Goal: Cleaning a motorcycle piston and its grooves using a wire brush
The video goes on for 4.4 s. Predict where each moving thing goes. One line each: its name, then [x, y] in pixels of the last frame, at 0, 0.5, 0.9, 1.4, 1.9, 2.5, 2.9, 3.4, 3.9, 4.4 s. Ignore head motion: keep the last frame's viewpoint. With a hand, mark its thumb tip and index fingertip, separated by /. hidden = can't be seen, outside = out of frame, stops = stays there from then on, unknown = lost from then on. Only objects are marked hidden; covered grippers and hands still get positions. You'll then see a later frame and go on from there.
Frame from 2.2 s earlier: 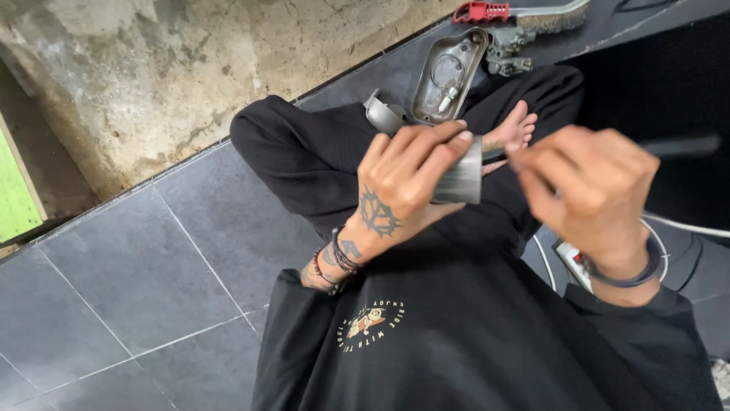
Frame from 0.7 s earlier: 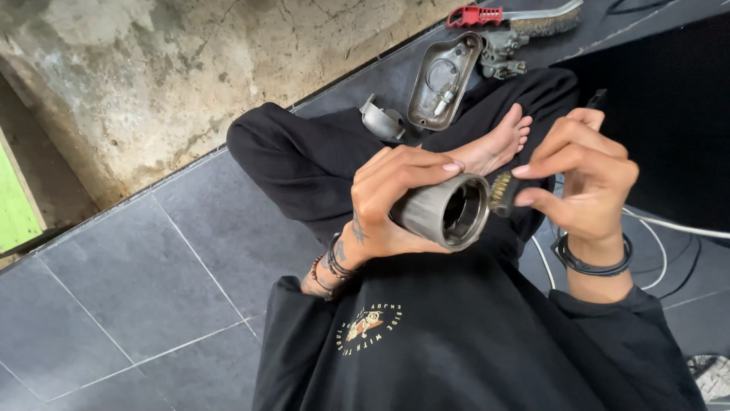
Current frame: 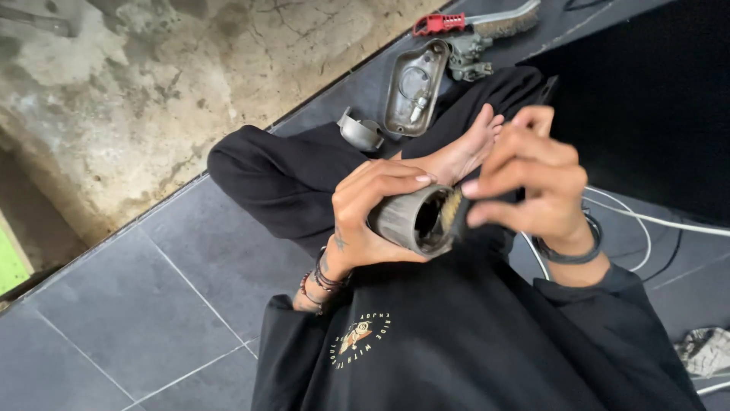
metal piston: [411, 219] [405, 220] [408, 213] [420, 215] [424, 202] [413, 212] [424, 217] [436, 206] [430, 210] [425, 208]
small black-handled brass wire brush: [465, 207] [479, 163] [467, 204] [499, 184] [488, 173] [472, 191] [474, 187] [474, 192] [458, 188] [477, 164]
left hand: [452, 244]/[430, 180] [435, 250]/[416, 179] [444, 244]/[427, 175] [445, 258]/[431, 182] [458, 235]/[436, 165] [453, 244]/[420, 178] [463, 250]/[429, 182] [473, 231]/[452, 169] [468, 230]/[441, 169] [461, 229]/[431, 171]
right hand: [455, 216]/[472, 196] [462, 164]/[482, 150] [460, 215]/[471, 194] [494, 196]/[494, 170] [480, 156]/[491, 163] [471, 199]/[482, 182] [475, 195]/[489, 175] [467, 188]/[480, 186] [455, 183]/[464, 185] [480, 158]/[487, 162]

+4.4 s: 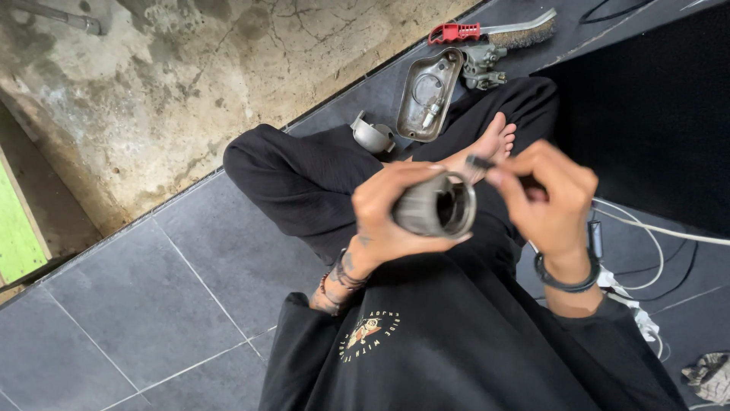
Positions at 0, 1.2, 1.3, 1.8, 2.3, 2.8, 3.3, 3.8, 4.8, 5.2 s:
metal piston: [432, 207] [417, 211] [408, 202] [410, 191] [433, 182] [393, 165] [342, 179] [332, 209] [427, 149] [419, 143]
small black-handled brass wire brush: [486, 168] [466, 187] [467, 194] [466, 191] [482, 184] [455, 148] [393, 186] [387, 188] [480, 135] [446, 178]
left hand: [467, 229]/[439, 171] [452, 243]/[425, 176] [450, 232]/[417, 168] [450, 214]/[413, 168] [447, 215]/[448, 163] [375, 154]/[398, 112] [324, 162]/[344, 100] [318, 198]/[340, 118] [387, 147]/[425, 140] [397, 155]/[404, 133]
right hand: [489, 161]/[496, 166] [466, 184]/[473, 181] [465, 192]/[475, 192] [471, 192]/[480, 193] [491, 180]/[475, 185] [465, 150]/[465, 136] [406, 175]/[404, 181] [395, 180]/[402, 194] [480, 146]/[488, 144] [453, 171]/[454, 183]

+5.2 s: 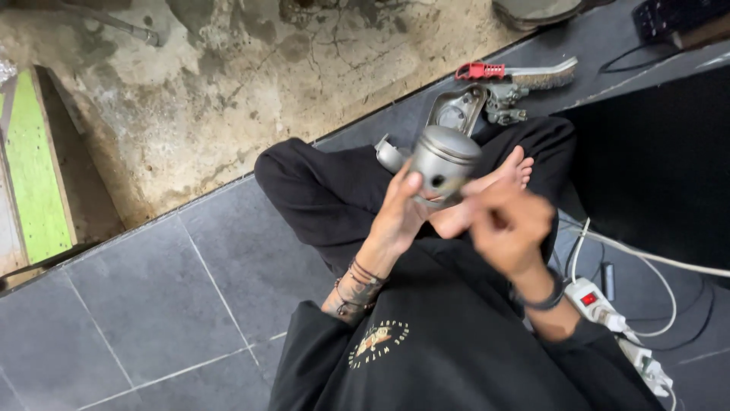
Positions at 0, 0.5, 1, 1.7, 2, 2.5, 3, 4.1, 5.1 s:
metal piston: [441, 167] [439, 170] [437, 182] [445, 188] [438, 188] [438, 192] [431, 185] [433, 197] [429, 198]
small black-handled brass wire brush: [465, 200] [460, 194] [474, 197] [480, 201] [489, 190] [475, 198] [459, 216] [465, 204] [462, 202]
left hand: [420, 175]/[427, 156] [414, 172]/[421, 161] [406, 175]/[438, 177] [421, 193]/[440, 174] [419, 197]/[430, 163] [427, 209]/[420, 144] [402, 208]/[409, 141] [423, 198]/[429, 155] [418, 196]/[425, 151]
right hand: [473, 194]/[473, 205] [480, 193]/[479, 207] [477, 195]/[484, 196] [487, 202]/[491, 195] [491, 189]/[496, 184] [491, 195]/[488, 200] [469, 215]/[472, 225] [486, 203]/[476, 217] [473, 201]/[471, 206]

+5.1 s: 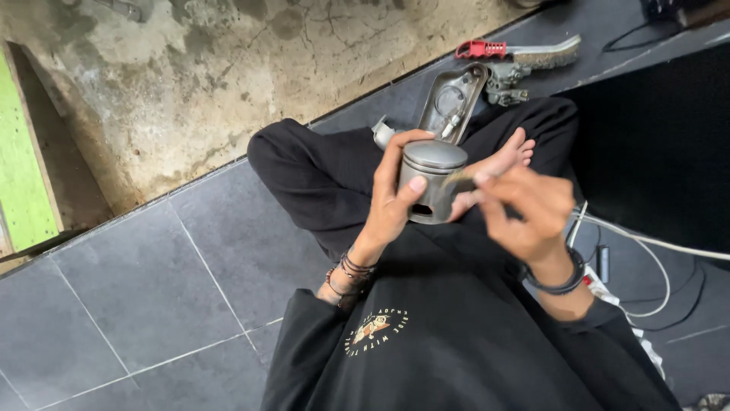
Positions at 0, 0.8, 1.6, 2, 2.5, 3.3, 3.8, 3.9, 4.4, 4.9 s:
metal piston: [432, 180] [442, 183] [416, 184] [426, 193] [425, 196] [429, 177] [417, 170] [421, 170] [422, 170] [435, 177]
small black-handled brass wire brush: [467, 184] [480, 180] [446, 219] [466, 203] [463, 231] [471, 192] [465, 204] [450, 221] [456, 216] [478, 207]
left hand: [422, 178]/[429, 131] [435, 172]/[464, 152] [383, 162]/[446, 145] [387, 168]/[454, 150] [386, 173]/[449, 150] [415, 176]/[420, 134] [433, 187]/[400, 146] [441, 189]/[406, 147] [434, 185]/[407, 145] [441, 189]/[420, 149]
right hand: [478, 183]/[476, 188] [486, 181]/[489, 179] [458, 215]/[460, 221] [485, 187]/[481, 207] [469, 226]/[476, 233] [476, 195]/[483, 193] [479, 191]/[476, 199] [471, 212]/[463, 217] [477, 205]/[471, 214] [473, 219]/[484, 198]

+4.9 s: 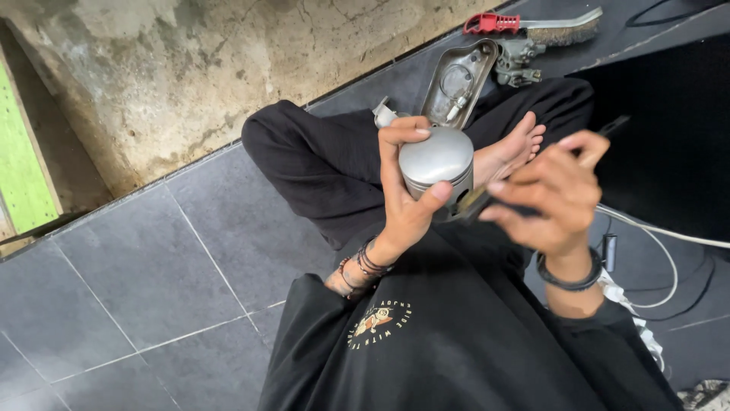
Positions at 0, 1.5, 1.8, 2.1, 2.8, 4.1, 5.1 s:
metal piston: [438, 170] [449, 187] [446, 188] [448, 186] [455, 185] [427, 170] [448, 173]
small black-handled brass wire brush: [484, 201] [506, 182] [503, 182] [501, 186] [490, 210] [460, 192] [490, 176]
left hand: [444, 185]/[423, 138] [438, 204]/[437, 154] [435, 204]/[434, 156] [438, 198]/[435, 154] [448, 197]/[445, 155] [406, 195]/[445, 132] [440, 170]/[472, 134]
right hand: [478, 214]/[491, 191] [484, 215]/[522, 171] [483, 213]/[519, 172] [480, 219]/[516, 178] [469, 249]/[498, 195] [437, 222]/[466, 178] [467, 213]/[501, 162]

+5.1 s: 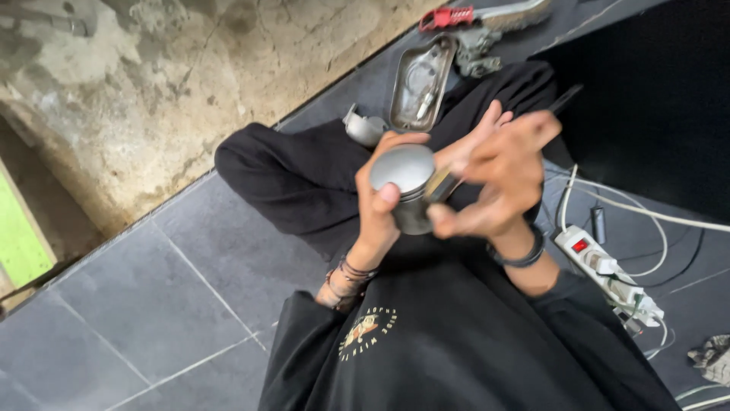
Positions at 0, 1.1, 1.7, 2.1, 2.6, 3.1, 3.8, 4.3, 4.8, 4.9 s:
metal piston: [405, 186] [370, 157] [389, 155] [386, 147] [383, 143] [390, 167] [395, 178] [375, 170] [405, 180] [394, 179]
small black-handled brass wire brush: [447, 184] [405, 171] [425, 155] [423, 157] [424, 152] [429, 177] [435, 168] [421, 196] [437, 171] [429, 186]
left hand: [392, 188]/[426, 144] [349, 152]/[360, 104] [383, 134]/[386, 115] [384, 132]/[379, 105] [381, 130]/[370, 104] [389, 161]/[380, 116] [381, 168]/[395, 124] [362, 160]/[368, 124] [398, 169]/[402, 129] [389, 170]/[393, 128]
right hand: [430, 223]/[455, 169] [389, 192]/[415, 154] [406, 167]/[431, 146] [406, 177]/[426, 153] [412, 172]/[427, 151] [404, 217]/[436, 171] [417, 203]/[445, 158] [403, 229]/[430, 187] [420, 201]/[446, 162] [413, 218]/[436, 177]

